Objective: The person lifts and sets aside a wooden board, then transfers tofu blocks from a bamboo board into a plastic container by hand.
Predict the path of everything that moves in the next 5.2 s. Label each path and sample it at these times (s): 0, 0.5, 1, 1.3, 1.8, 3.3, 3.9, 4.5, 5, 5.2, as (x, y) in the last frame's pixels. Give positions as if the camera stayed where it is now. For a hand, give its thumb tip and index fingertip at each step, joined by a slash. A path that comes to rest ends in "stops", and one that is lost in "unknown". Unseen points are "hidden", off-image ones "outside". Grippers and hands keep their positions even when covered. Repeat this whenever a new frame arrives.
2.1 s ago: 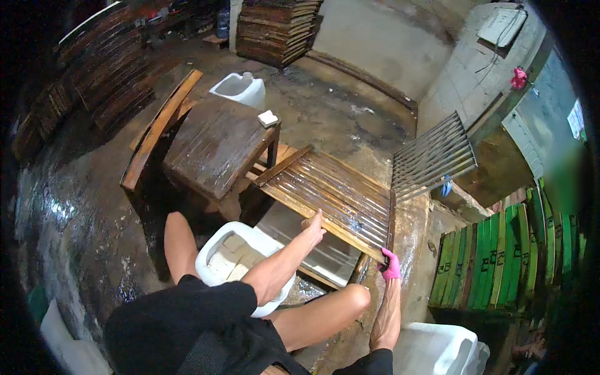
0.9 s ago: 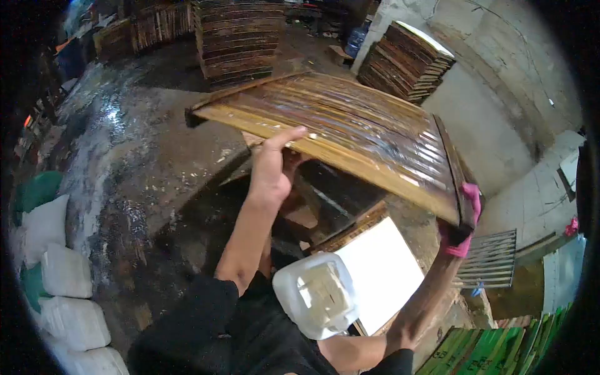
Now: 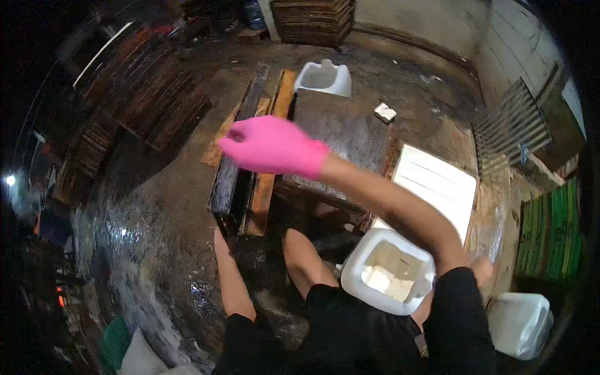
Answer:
slatted wooden board: (232, 169) (220, 151) (280, 147) stops
white tofu block: (452, 234) (452, 234) (452, 234) (452, 234) (492, 232) hidden hidden hidden hidden hidden
left hand: (222, 221)/(229, 221) (212, 243)/(216, 245) (352, 214)/(347, 207) (416, 218)/(414, 209) (412, 216)/(409, 213) (416, 216)/(416, 215) (421, 218)/(420, 215) (412, 224)/(408, 221) (403, 225)/(396, 222) (405, 223)/(397, 222)
right hand: (235, 148)/(246, 146) (505, 225)/(500, 222) (464, 263)/(461, 262) (464, 258)/(462, 258) (465, 245)/(455, 245) (382, 261)/(387, 262) (399, 271)/(405, 271) (407, 263)/(403, 263) (438, 243)/(442, 240) (443, 239)/(434, 238)

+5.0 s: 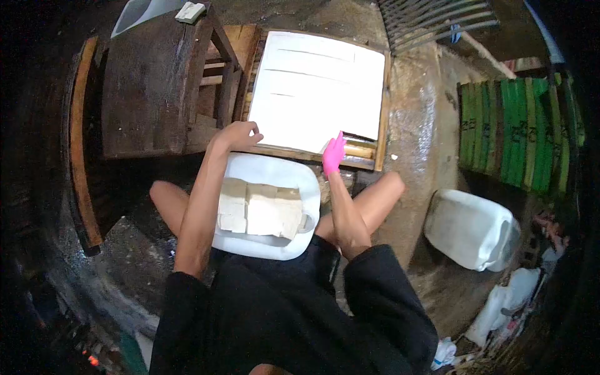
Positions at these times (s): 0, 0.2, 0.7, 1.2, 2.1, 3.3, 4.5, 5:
white tofu block: (317, 139) (320, 141) (334, 146) (288, 216) (256, 182) (268, 175) stops
right hand: (335, 140)/(343, 134) (344, 133)/(333, 132) (357, 144)/(338, 131) (337, 191)/(285, 165) (272, 162)/(253, 164) (262, 179)/(276, 169) (273, 165)/(285, 159) (273, 185)/(286, 165)

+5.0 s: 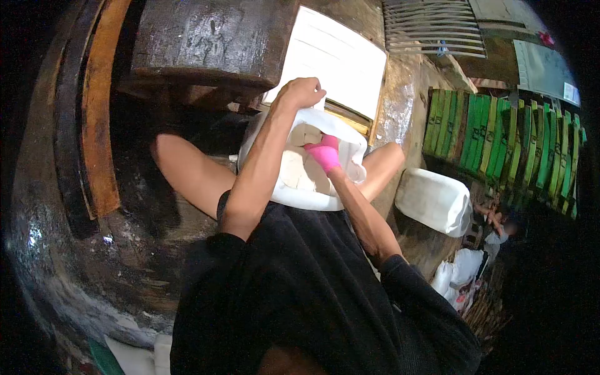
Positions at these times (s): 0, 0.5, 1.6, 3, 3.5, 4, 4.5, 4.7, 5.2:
white tofu block: (368, 105) (368, 105) (378, 109) (338, 151) (340, 148) hidden hidden hidden hidden
left hand: (323, 93)/(316, 91) (320, 94)/(312, 88) (332, 82)/(319, 78) (320, 203)/(318, 161) (330, 99)/(335, 77) (344, 104)/(347, 91) (352, 105)/(353, 93) (362, 102)/(354, 91) (319, 85)/(309, 80)
right hand: (305, 145)/(319, 127) (301, 151)/(308, 145) (376, 101)/(370, 100) (325, 144)/(330, 143) (330, 140)/(342, 137) (332, 134)/(332, 127) (375, 148)/(359, 143) (404, 120)/(392, 113) (370, 96)/(359, 93)

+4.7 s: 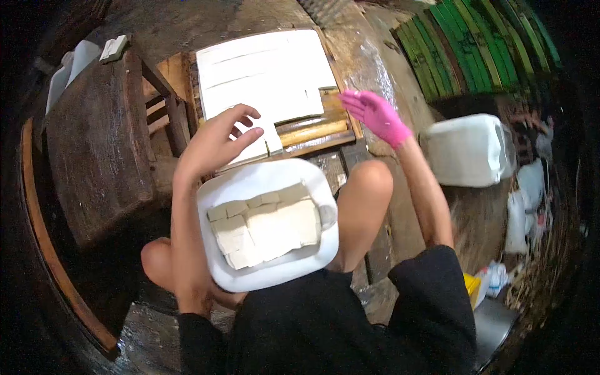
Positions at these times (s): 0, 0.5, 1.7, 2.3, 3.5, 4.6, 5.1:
white tofu block: (299, 106) (298, 105) (256, 240) (242, 210) hidden hidden hidden
white tofu block: (252, 116) (252, 116) hidden hidden (263, 112) (294, 118) (258, 241)
left hand: (258, 131)/(250, 120) (230, 132)/(220, 134) (236, 141)/(234, 140) (245, 143)/(235, 141) (232, 124)/(220, 127) (239, 129)/(227, 132) (249, 130)/(247, 128)
right hand: (360, 95)/(343, 95) (319, 87)/(307, 93) (245, 212)/(250, 217) (224, 229)/(226, 224) (278, 103)/(286, 95) (331, 99)/(303, 90) (261, 208)/(261, 212)

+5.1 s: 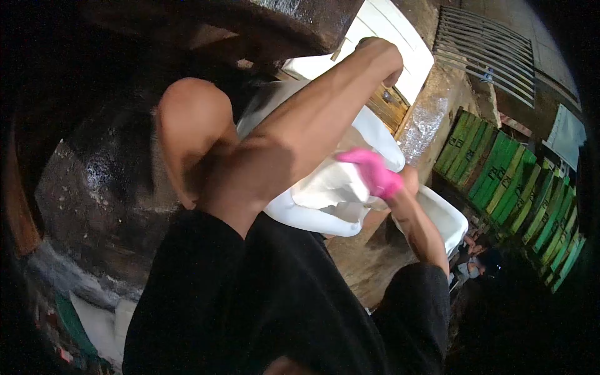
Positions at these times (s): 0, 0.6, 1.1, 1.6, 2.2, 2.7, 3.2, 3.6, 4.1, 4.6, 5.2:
white tofu block: (345, 88) (345, 88) (345, 88) (345, 88) (345, 86) (352, 87) (437, 168) (334, 189) (331, 192) (325, 197) (332, 191)
left hand: (376, 84)/(373, 79) (393, 94)/(379, 83) (389, 91)/(372, 76) (372, 71)/(361, 61) (373, 72)/(357, 60) (372, 68)/(354, 59) (376, 79)/(361, 66) (381, 85)/(368, 76) (377, 90)/(374, 90) (383, 94)/(377, 89) (375, 87)/(368, 78)
right hand: (345, 153)/(331, 154) (312, 146)/(307, 145) (322, 145)/(321, 135) (391, 96)/(378, 93) (365, 86)/(349, 82) (373, 84)/(355, 70) (467, 162)/(449, 136) (351, 170)/(355, 163) (349, 168)/(352, 172) (321, 174)/(342, 167) (340, 172)/(347, 165)

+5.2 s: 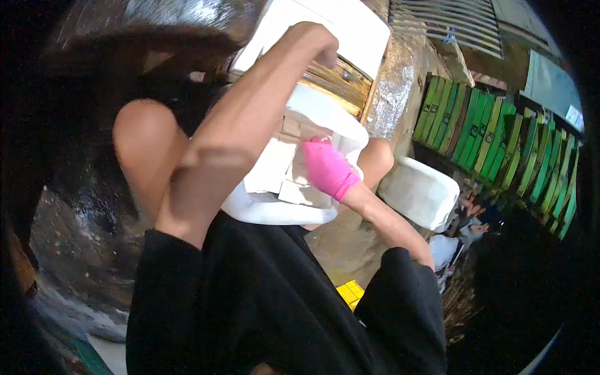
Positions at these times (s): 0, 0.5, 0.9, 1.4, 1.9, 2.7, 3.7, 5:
white tofu block: (360, 58) (360, 58) (359, 59) (361, 59) (420, 129) (278, 129) (263, 122) hidden
left hand: (323, 67)/(315, 60) (318, 55)/(304, 46) (309, 47)/(294, 41) (303, 47)/(287, 38) (332, 57)/(317, 46) (354, 69)/(342, 56) (347, 78)/(335, 64) (326, 50)/(309, 41)
right hand: (306, 159)/(312, 151) (401, 79)/(389, 72) (378, 64)/(375, 60) (383, 58)/(368, 46) (424, 127)/(413, 108) (254, 144)/(262, 121) (283, 126)/(283, 126) (349, 47)/(358, 48)

